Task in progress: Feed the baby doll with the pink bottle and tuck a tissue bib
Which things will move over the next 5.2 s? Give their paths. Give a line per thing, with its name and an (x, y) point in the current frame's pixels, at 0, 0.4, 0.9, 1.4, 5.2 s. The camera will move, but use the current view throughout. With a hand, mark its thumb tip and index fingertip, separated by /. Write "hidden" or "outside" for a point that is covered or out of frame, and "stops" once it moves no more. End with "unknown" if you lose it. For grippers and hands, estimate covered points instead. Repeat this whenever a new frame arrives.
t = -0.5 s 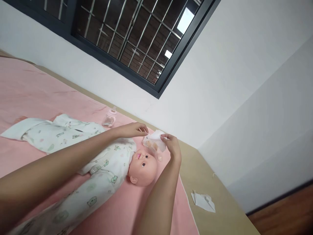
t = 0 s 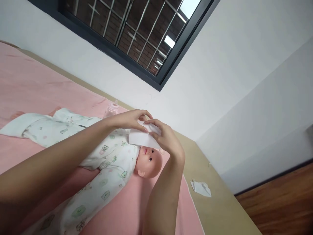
white tissue: (143, 136) (146, 133) (154, 129) (139, 147) (142, 148)
left hand: (149, 131)/(153, 120) (147, 136)/(150, 133) (163, 125)/(161, 122) (145, 144)/(140, 142) (145, 147)/(144, 147)
right hand: (153, 133)/(144, 123) (156, 124)/(156, 114) (156, 120)/(169, 103) (178, 123)/(179, 118) unknown

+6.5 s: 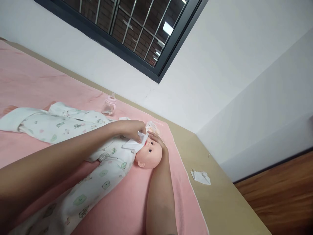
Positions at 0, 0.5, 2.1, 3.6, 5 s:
white tissue: (137, 142) (138, 139) (141, 135) (163, 129) (154, 129)
left hand: (139, 141)/(138, 142) (140, 138)/(142, 138) (146, 131)/(143, 133) (125, 101)/(124, 97) (116, 94)/(116, 96)
right hand: (150, 135)/(148, 131) (149, 136)/(148, 131) (150, 133)/(148, 130) (170, 128)/(171, 123) (165, 130)/(165, 125)

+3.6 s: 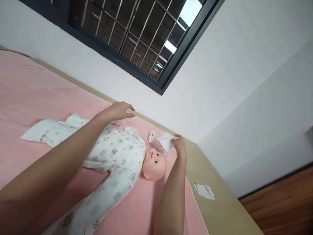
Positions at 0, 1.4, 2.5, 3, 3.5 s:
white tissue: (166, 140) (157, 139) stops
pink baby bottle: (116, 121) (116, 121) (116, 121) (126, 116) (136, 111)
clear bottle cap: hidden hidden (165, 152) (171, 151) (182, 141)
left hand: (134, 115)/(133, 111) (127, 109)/(126, 109) (121, 110)/(115, 99) unknown
right hand: (173, 139)/(174, 135) (168, 141)/(168, 136) (163, 153)/(171, 148) (169, 148)/(171, 148) (183, 140)/(185, 139)

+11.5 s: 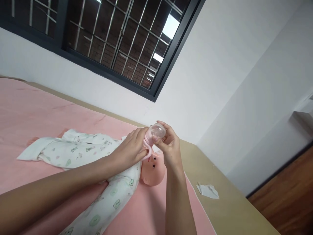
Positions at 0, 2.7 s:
pink baby bottle: (150, 139) (111, 127)
clear bottle cap: (158, 131) (114, 120)
left hand: (145, 147)/(151, 133) (110, 129)/(108, 116)
right hand: (152, 135)/(157, 123) (170, 153)/(174, 151)

